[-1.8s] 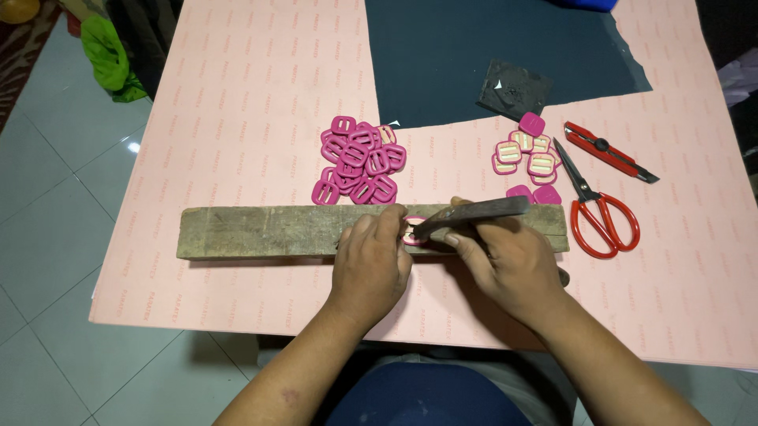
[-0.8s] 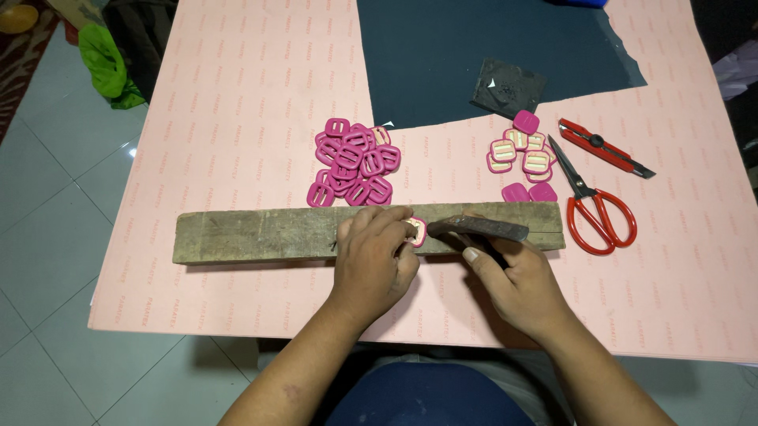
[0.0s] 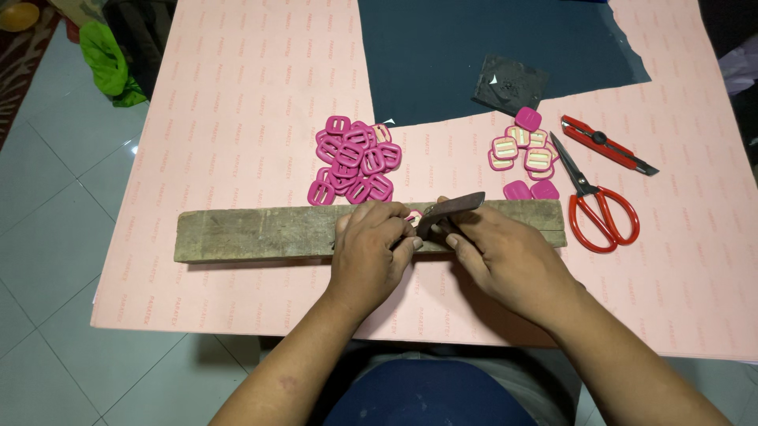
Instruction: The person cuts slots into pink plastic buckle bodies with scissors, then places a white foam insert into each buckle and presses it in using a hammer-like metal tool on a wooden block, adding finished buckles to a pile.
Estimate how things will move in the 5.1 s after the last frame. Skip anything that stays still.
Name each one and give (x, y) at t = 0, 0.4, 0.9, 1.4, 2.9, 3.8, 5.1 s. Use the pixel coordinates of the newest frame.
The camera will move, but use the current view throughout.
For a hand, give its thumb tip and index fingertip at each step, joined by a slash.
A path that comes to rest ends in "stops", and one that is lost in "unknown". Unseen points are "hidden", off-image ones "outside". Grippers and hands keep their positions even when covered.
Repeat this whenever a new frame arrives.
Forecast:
metal hammer: (450, 211) (453, 222) (451, 219) (484, 228) (489, 297) (469, 322) (460, 225)
pink plastic buckle: (412, 224) (412, 225) (411, 226) (416, 226) (426, 267) (426, 265) (416, 232)
left hand: (416, 243)/(409, 238) (406, 244)/(407, 220) (405, 242)/(405, 212) (414, 243)/(410, 214) (413, 268)/(422, 259) (409, 267)/(422, 260) (409, 255)/(414, 239)
right hand: (453, 242)/(447, 223) (453, 249)/(447, 226) (447, 248)/(446, 233) (483, 247)/(473, 237) (459, 305)/(446, 270) (442, 322)/(437, 275) (451, 253)/(452, 215)

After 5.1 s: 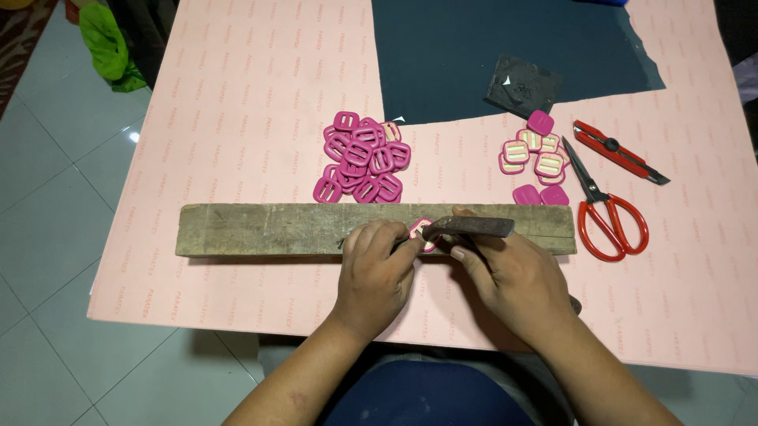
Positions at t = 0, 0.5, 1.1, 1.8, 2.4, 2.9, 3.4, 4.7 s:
metal hammer: (467, 227) (469, 228) (462, 225) (512, 276) (504, 269) (475, 319) (494, 291) (489, 262)
pink plastic buckle: (422, 233) (424, 234) (423, 236) (419, 252) (421, 280) (413, 266) (425, 276) (429, 226)
left hand: (414, 256)/(420, 240) (425, 256)/(421, 238) (424, 254)/(421, 242) (417, 252)/(424, 241) (422, 287)/(434, 273) (418, 272)/(422, 263) (417, 275)/(426, 266) (417, 246)/(421, 237)
right hand: (456, 256)/(459, 217) (459, 257)/(460, 231) (446, 248)/(448, 213) (491, 295)/(489, 273) (477, 291)/(477, 274) (450, 320)/(458, 300) (467, 302)/(464, 291) (484, 290)/(488, 263)

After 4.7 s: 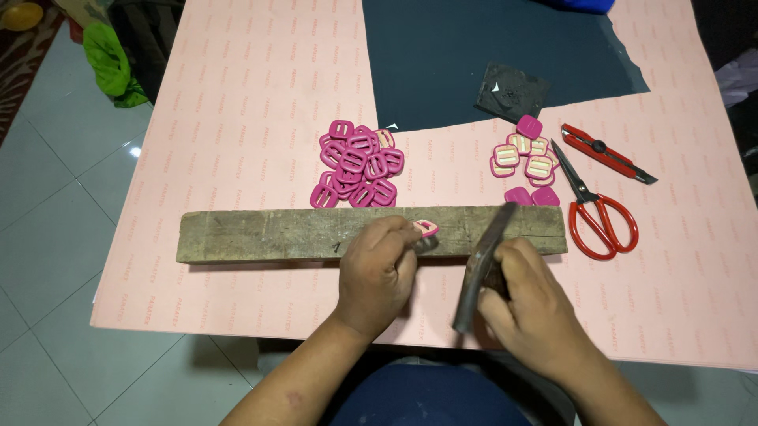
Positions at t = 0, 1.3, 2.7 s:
metal hammer: (483, 263) (454, 236) (482, 231)
left hand: (413, 248)/(417, 239) (410, 249)/(406, 244) (366, 173)/(366, 174)
right hand: (479, 291)/(482, 263) (442, 260)/(438, 219) (454, 245)/(451, 209)

